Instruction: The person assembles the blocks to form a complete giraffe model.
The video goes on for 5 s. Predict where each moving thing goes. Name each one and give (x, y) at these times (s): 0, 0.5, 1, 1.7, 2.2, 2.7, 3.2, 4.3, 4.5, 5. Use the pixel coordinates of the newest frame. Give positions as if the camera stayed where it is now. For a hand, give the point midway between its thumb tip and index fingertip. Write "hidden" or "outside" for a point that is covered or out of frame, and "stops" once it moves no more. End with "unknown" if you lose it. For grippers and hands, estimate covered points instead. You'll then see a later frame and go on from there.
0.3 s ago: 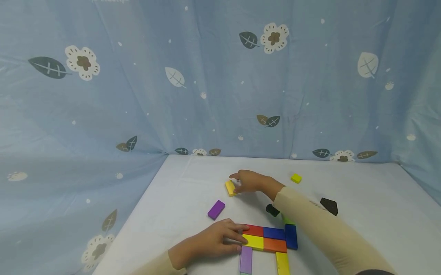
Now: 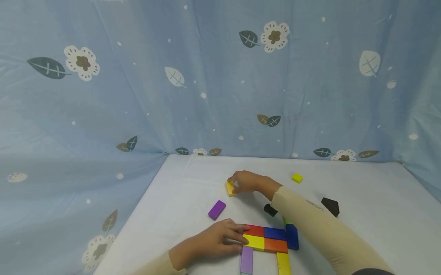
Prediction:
pale yellow rectangular block: (231, 189) (241, 187) (251, 185) (264, 182) (272, 181) (277, 181) stops
right hand: (229, 189) (240, 187) (250, 185) (263, 182) (271, 181) (276, 181) (280, 181) stops

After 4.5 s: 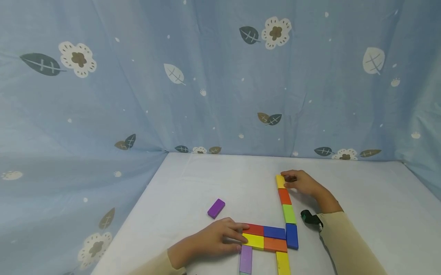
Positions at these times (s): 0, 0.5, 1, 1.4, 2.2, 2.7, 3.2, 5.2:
small yellow square block: (300, 177) (300, 177) (300, 177) (300, 177) (300, 177) (300, 177) (298, 175) (278, 172)
right hand: (282, 181) (282, 181) (283, 182) (283, 180) (304, 170) (305, 176) (299, 176) (280, 171)

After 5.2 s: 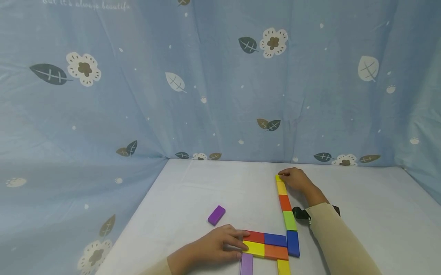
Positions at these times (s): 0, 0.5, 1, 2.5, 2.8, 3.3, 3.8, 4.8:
dark brown triangular block: (337, 210) (337, 210) (337, 210) (337, 210) (337, 210) (332, 214) (331, 213) (316, 198)
right hand: (280, 177) (280, 177) (282, 177) (325, 194) (329, 200) (333, 211) (335, 214) (319, 200)

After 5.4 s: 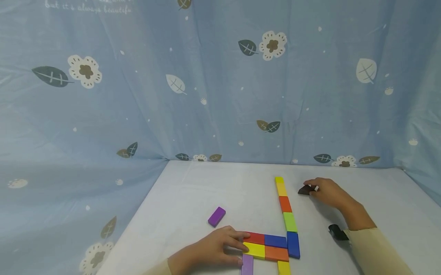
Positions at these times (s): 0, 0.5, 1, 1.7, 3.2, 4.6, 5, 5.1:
dark brown triangular block: (307, 189) (300, 184) (295, 181) stops
right hand: (308, 192) (300, 185) (295, 182) (293, 181) (291, 181) (303, 184) (304, 197) (302, 199)

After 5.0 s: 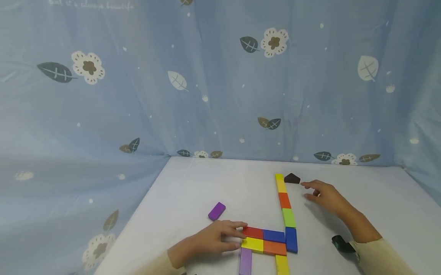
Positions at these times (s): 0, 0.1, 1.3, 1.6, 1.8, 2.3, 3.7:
dark purple rectangular block: (217, 211) (217, 211) (217, 211) (217, 211) (218, 211) (219, 214) (231, 231)
left hand: (244, 244) (243, 241) (212, 211) (214, 209) (215, 208) (217, 214) (232, 235)
right hand: (303, 193) (301, 195) (288, 208) stops

